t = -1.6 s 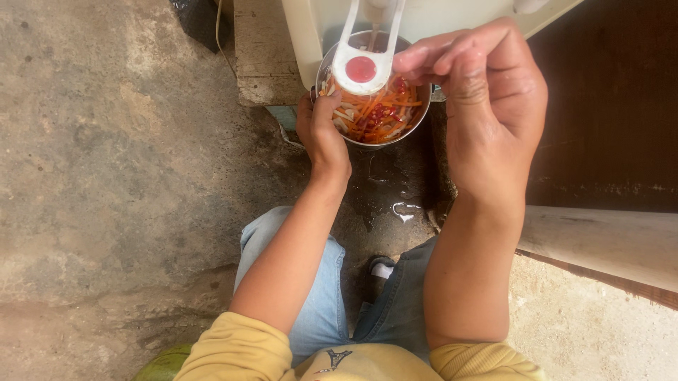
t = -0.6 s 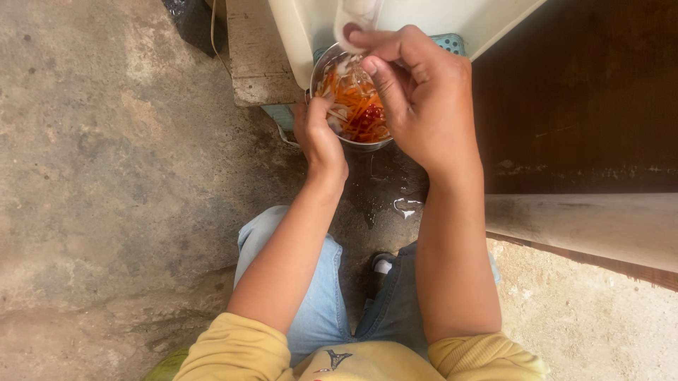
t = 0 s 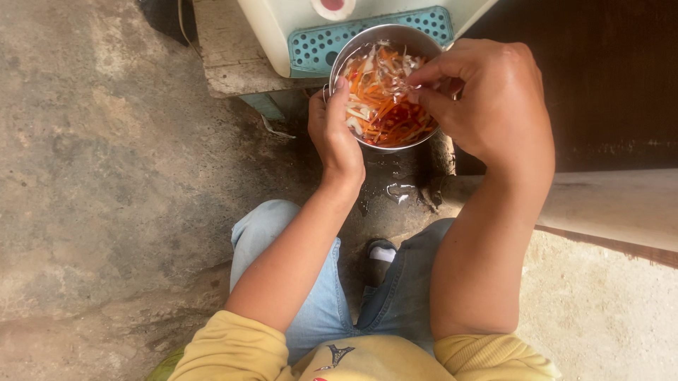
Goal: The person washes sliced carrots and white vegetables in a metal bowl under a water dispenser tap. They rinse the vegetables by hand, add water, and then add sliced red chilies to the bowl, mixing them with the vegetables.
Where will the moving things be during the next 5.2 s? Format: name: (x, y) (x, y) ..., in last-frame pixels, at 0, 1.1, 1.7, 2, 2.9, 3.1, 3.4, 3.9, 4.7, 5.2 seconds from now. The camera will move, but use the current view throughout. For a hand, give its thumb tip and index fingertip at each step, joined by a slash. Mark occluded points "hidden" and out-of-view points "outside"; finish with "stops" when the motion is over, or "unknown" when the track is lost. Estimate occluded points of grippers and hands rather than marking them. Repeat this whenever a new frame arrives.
right hand: (412, 93)/(415, 74) (378, 102)/(372, 101) (477, 62)/(492, 58) (486, 59)/(496, 54) (406, 78)/(410, 60) (397, 87)/(400, 65) (389, 84)/(392, 74) (445, 42)/(441, 41) (429, 86)/(421, 66) (444, 54)/(445, 52)

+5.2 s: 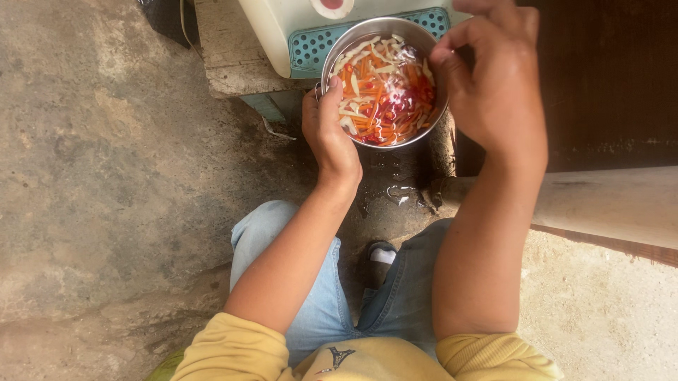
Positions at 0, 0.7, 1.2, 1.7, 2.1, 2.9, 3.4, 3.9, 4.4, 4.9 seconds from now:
right hand: (449, 57)/(449, 55) (514, 57)/(519, 64) (436, 81)/(433, 66) (390, 104)/(380, 92) (369, 117)/(360, 103) (418, 80)/(412, 84) (550, 45)/(547, 68) (488, 66)/(496, 54) (388, 99)/(377, 90) (380, 98)/(365, 98)

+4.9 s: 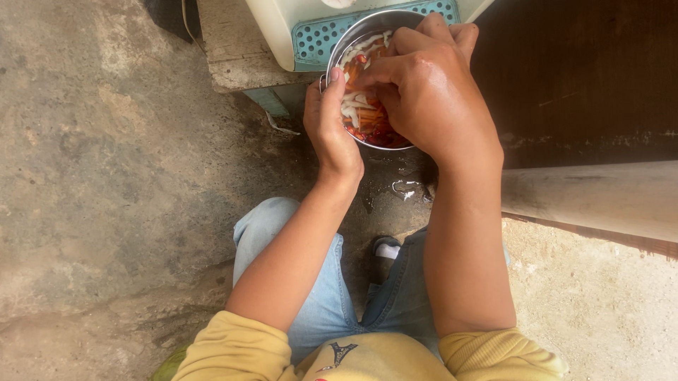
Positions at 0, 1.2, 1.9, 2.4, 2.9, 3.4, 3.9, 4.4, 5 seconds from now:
right hand: (380, 89)/(364, 89) (362, 95)/(361, 93) (450, 73)/(457, 59) (359, 105)/(353, 98) (361, 92)/(352, 90) (446, 51)/(446, 53) (589, 14)/(578, 32) (484, 43)/(494, 24) (495, 41)/(503, 28)

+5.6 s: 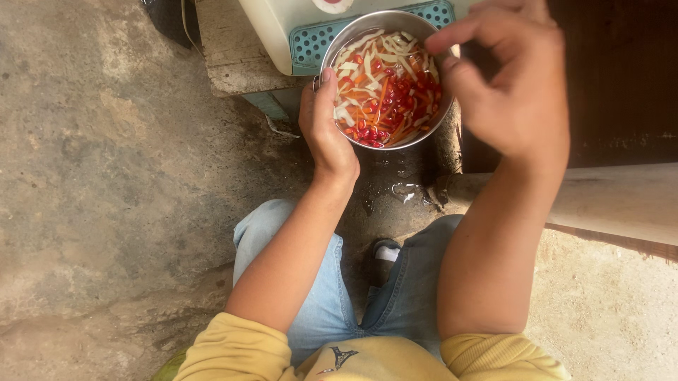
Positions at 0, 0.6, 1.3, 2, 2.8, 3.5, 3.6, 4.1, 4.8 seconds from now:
metal bowl of sliced vegetables: (387, 79) (388, 81) (389, 79) (393, 80) (392, 79) (388, 78) (383, 77) (369, 73) (369, 72)
left hand: (323, 76)/(337, 65) (323, 76)/(337, 63) (321, 72)/(338, 58) (324, 73)/(343, 65) (324, 71)/(346, 69) (314, 69)/(341, 58) (311, 70)/(341, 57) (300, 68)/(326, 50) (298, 67)/(325, 49)
right hand: (463, 64)/(440, 44) (427, 89)/(402, 91) (360, 98)/(351, 86) (353, 94)/(345, 87) (353, 107)/(349, 98) (364, 100)/(353, 84) (368, 95)/(357, 79) (443, 79)/(450, 69) (524, 27)/(525, 47)

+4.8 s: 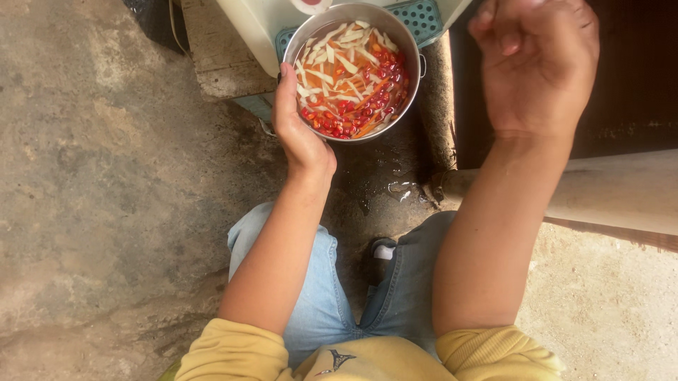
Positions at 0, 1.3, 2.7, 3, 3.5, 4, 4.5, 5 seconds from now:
metal bowl of sliced vegetables: (352, 72) (369, 78) (381, 83) (380, 83) stops
left hand: (279, 69)/(306, 50) (293, 73)/(313, 54) (311, 78)/(324, 63) (311, 79)/(324, 63) (309, 78)/(322, 63) (308, 77)/(320, 64) (307, 76)/(318, 63) (313, 77)/(319, 66)
right hand: (499, 20)/(502, 40) (463, 55)/(456, 62) (449, 57)/(464, 63) (449, 57)/(464, 61) (448, 55)/(463, 61) (447, 59)/(461, 63) (451, 48)/(460, 59) (454, 57)/(458, 59)

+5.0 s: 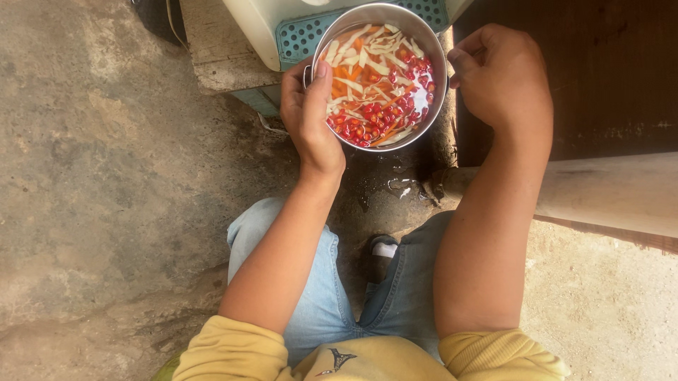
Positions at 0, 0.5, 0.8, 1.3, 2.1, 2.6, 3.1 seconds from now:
metal bowl of sliced vegetables: (379, 77) (378, 75) (382, 80) (393, 89) (382, 80) stops
left hand: (316, 72)/(321, 61) (309, 73)/(326, 55) (316, 75)/(326, 61) (331, 81)/(338, 67) (314, 74)/(328, 61) stops
right hand: (457, 54)/(461, 56) (457, 39)/(455, 44) (464, 13)/(440, 31) (420, 40)/(439, 26) (525, 14)/(516, 10) (507, 21)/outside outside/(519, 5)

